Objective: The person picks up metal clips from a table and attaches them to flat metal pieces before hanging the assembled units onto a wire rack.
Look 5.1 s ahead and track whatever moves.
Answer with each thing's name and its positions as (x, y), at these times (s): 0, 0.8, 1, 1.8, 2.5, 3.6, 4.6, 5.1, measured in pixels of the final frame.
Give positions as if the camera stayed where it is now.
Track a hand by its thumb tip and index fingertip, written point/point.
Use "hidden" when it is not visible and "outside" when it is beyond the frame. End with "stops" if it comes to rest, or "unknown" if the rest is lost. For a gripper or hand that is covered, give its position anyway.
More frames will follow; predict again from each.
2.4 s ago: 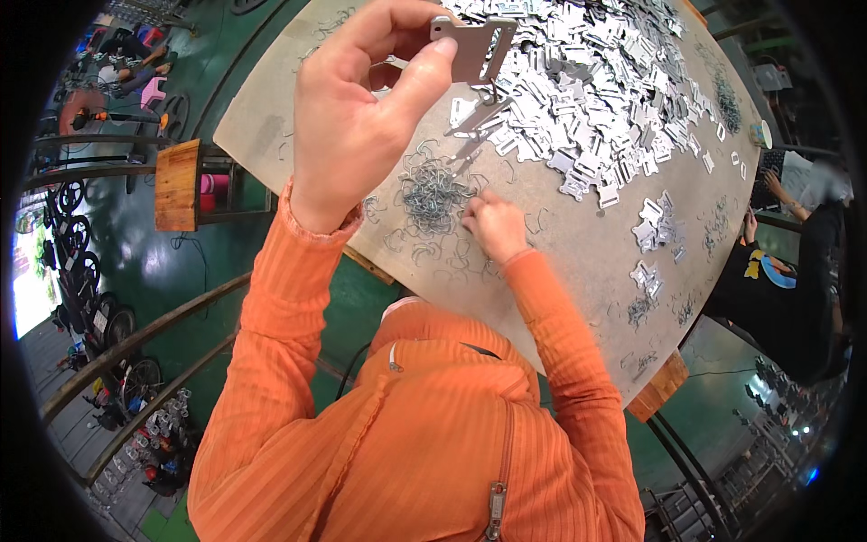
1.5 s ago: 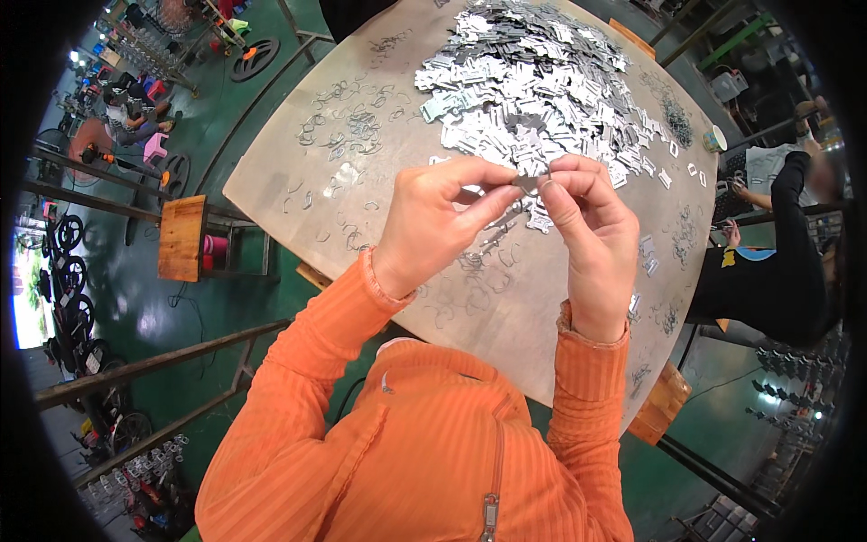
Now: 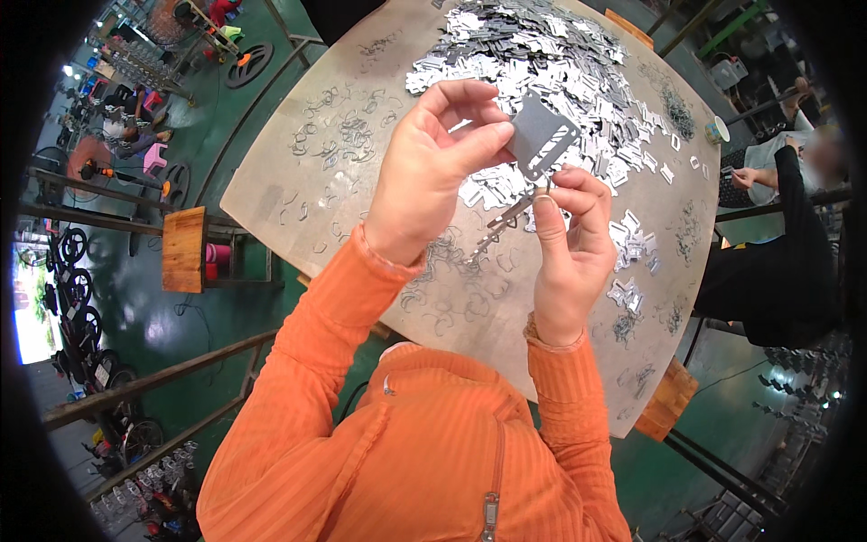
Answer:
chain of metal plates and hooks: (509, 217) (499, 163) (465, 131) (468, 165) (563, 159) (547, 172) (531, 140) (498, 127)
slotted metal plate: (542, 135) (513, 86) (477, 69) (476, 94) (566, 151) (563, 158) (558, 111) (534, 78)
slotted metal plate: hidden hidden hidden hidden hidden (547, 47) (624, 28) (613, 17)
left hand: (502, 128)/(490, 95) (481, 95)/(480, 29) (440, 56)/outside (443, 112)/(433, 50) (545, 160)/(546, 120) (545, 58)/(543, 25) (616, 31)/outside outside
right hand: (532, 203)/(540, 202) (562, 182)/(575, 169) (481, 229)/(484, 228) (531, 229)/(530, 224) (604, 124)/(594, 118) (586, 146)/(601, 138) (593, 117)/(624, 87) (453, 267)/(457, 265)

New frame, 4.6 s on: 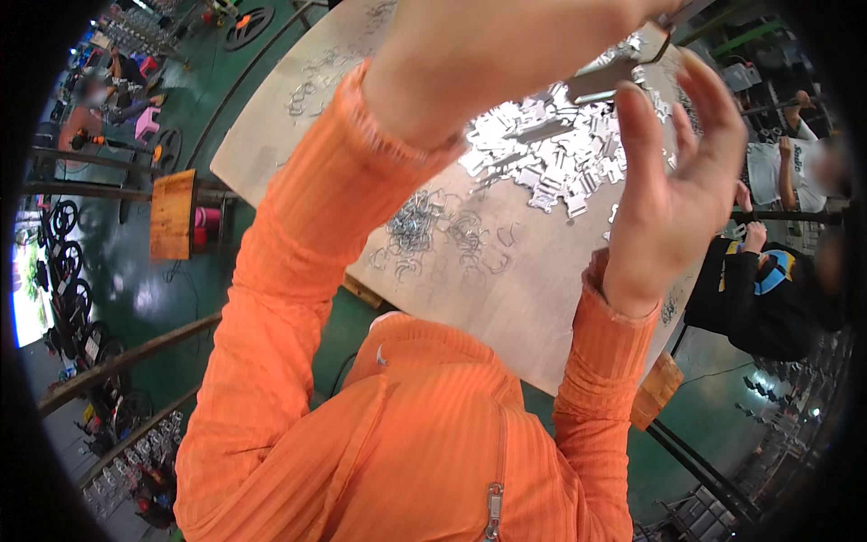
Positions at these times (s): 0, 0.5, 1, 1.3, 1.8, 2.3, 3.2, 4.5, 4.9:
chain of metal plates and hooks: (569, 108) (545, 97) (579, 76) (602, 103) (620, 139) (640, 128) (644, 132) hidden (238, 512)
slotted metal plate: (603, 81) (576, 43) (578, 65) (632, 100) hidden hidden hidden hidden hidden
slotted metal plate: (684, 11) outside outside (702, 24) (740, 56) (779, 70) (774, 90) hidden hidden
left hand: (677, 12)/outside outside outside (690, 31)/outside (723, 66)/(723, 38) (452, 154)/(448, 132) unknown
right hand: (633, 95)/(668, 70) (451, 238)/(455, 237) (557, 220)/(551, 200) unknown

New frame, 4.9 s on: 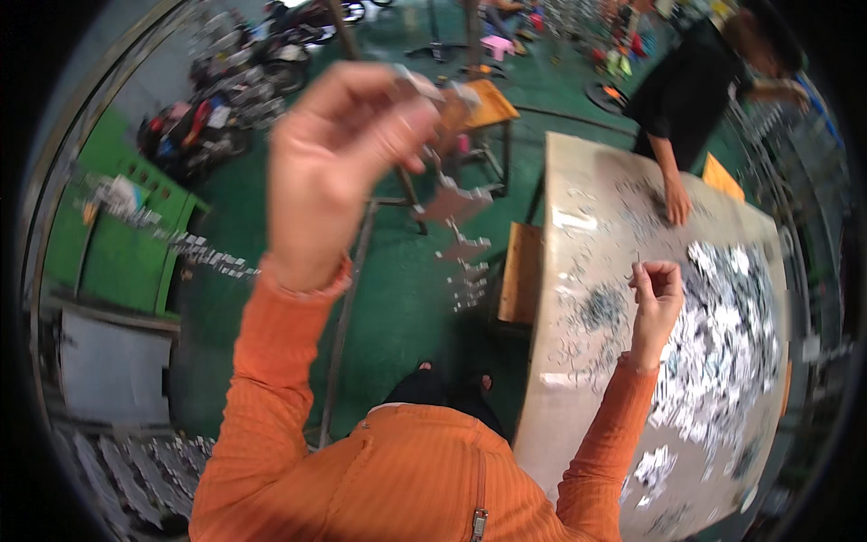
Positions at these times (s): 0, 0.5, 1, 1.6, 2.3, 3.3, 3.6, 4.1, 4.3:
chain of metal plates and hooks: (454, 203) (318, 357) (225, 382) (155, 463) (131, 512) (152, 534) (146, 536) hidden hidden
slotted metal plate: (440, 106) (251, 338) (198, 413) (124, 462) hidden hidden hidden hidden hidden
left hand: (411, 113)/(414, 91) (264, 339)/(256, 326) (210, 412)/(194, 407) (175, 498)/(156, 492) outside outside outside outside outside
right hand: (634, 274)/(641, 277) (243, 327)/(249, 310) (181, 396)/(176, 383) (102, 444)/(93, 434) unknown

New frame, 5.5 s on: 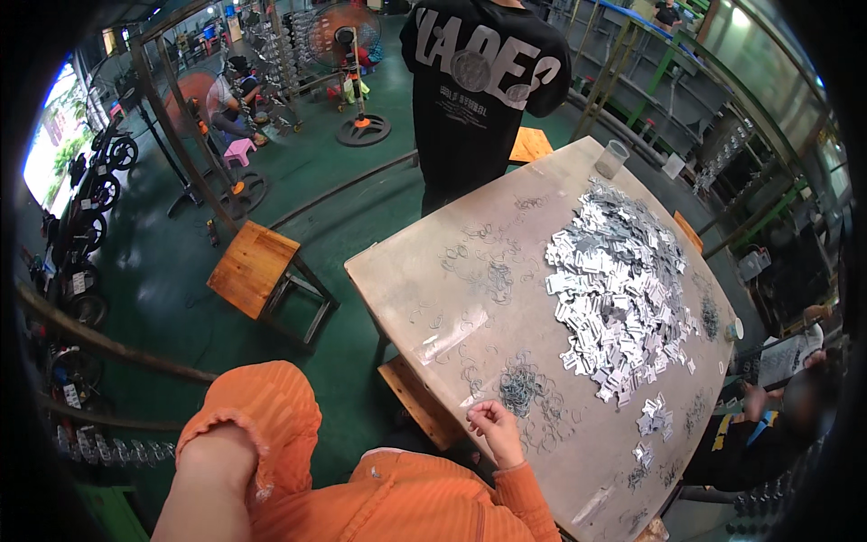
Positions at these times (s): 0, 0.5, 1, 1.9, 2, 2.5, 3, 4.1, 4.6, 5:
short chain of metal plates and hooks: hidden hidden hidden hidden hidden hidden hidden (573, 361) (582, 374) (598, 386)
right hand: (471, 413)/(472, 410) (486, 410)/(487, 409) (558, 417)/(558, 416) (523, 353)/(524, 350) (517, 376)/(517, 375) (514, 378)/(518, 378) (521, 388)/(522, 382) (595, 358)/(590, 357) (596, 369)/(595, 367) (612, 380)/(610, 379)

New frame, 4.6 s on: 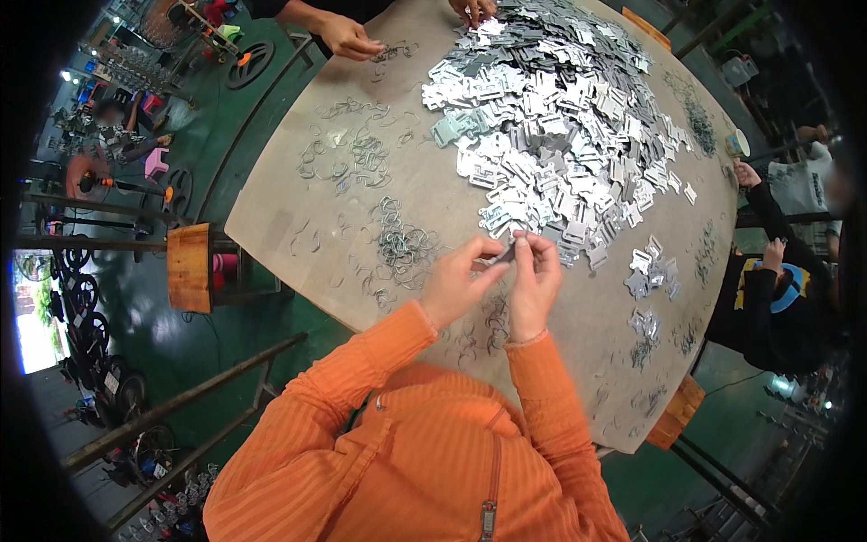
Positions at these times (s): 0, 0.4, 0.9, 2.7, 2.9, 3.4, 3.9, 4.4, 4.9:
short chain of metal plates and hooks: (503, 253) (541, 259) (470, 266) (415, 233) (448, 239) (482, 232) (502, 236) (480, 231) (445, 206)
slotted metal plate: hidden hidden (449, 207) (413, 222) (452, 232) (483, 230) (512, 233) hidden hidden
slotted metal plate: hidden hidden hidden hidden hidden hidden hidden (492, 190) (445, 174)
left hand: (500, 267)/(497, 253) (491, 186)/(497, 168) (441, 209)/(436, 201) (396, 220)/(393, 214) (436, 242)/(434, 234) (467, 241)/(466, 228) (480, 188)/(475, 169) (477, 184)/(484, 181) (428, 176)/(434, 159)
right hand: (522, 242)/(521, 238) (561, 247)/(558, 244) (486, 246)/(487, 242) (452, 239)/(459, 230) (465, 239)/(470, 225) (496, 231)/(503, 223) (521, 242)/(543, 233) (500, 231)/(516, 225) (500, 206)/(508, 201)

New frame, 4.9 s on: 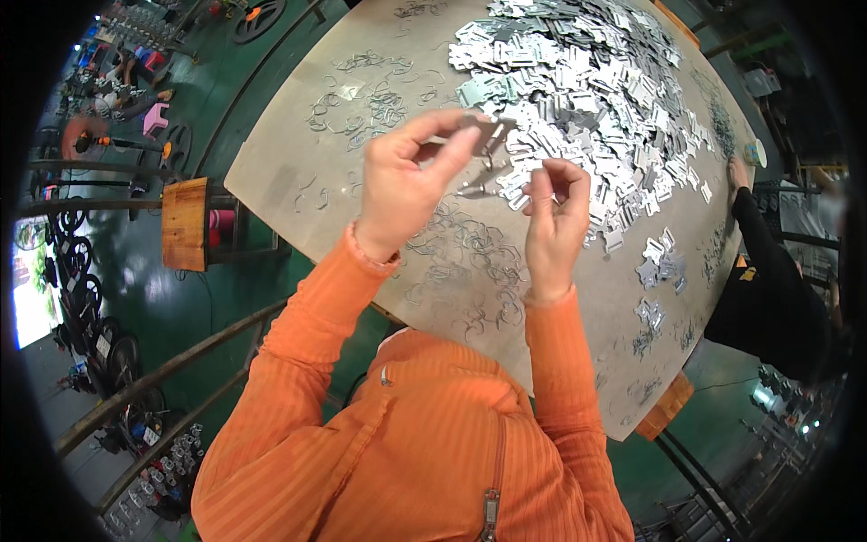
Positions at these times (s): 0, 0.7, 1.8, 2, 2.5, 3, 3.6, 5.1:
short chain of metal plates and hooks: (484, 169) (395, 142) (596, 198) (594, 208) (545, 229) (518, 217) (536, 205) (477, 165)
slotted metal plate: (488, 135) (395, 119) (613, 192) (614, 200) (561, 221) hidden hidden hidden
slotted metal plate: hidden hidden hidden hidden (465, 119) (542, 151) (565, 128) (489, 101)
left hand: (469, 134)/(477, 118) (380, 123)/(386, 109) (526, 160)/(520, 146) (521, 183)/(514, 164) (467, 123)/(462, 104) (542, 150)/(513, 125) (568, 137)/(538, 87) (475, 107)/(469, 75)
right hand: (533, 177)/(541, 173) (449, 179)/(456, 175) (620, 200)/(651, 198) (630, 210)/(660, 208) (575, 222)/(599, 217) (539, 209)/(560, 208) (560, 194)/(582, 195) (485, 256)/(491, 249)

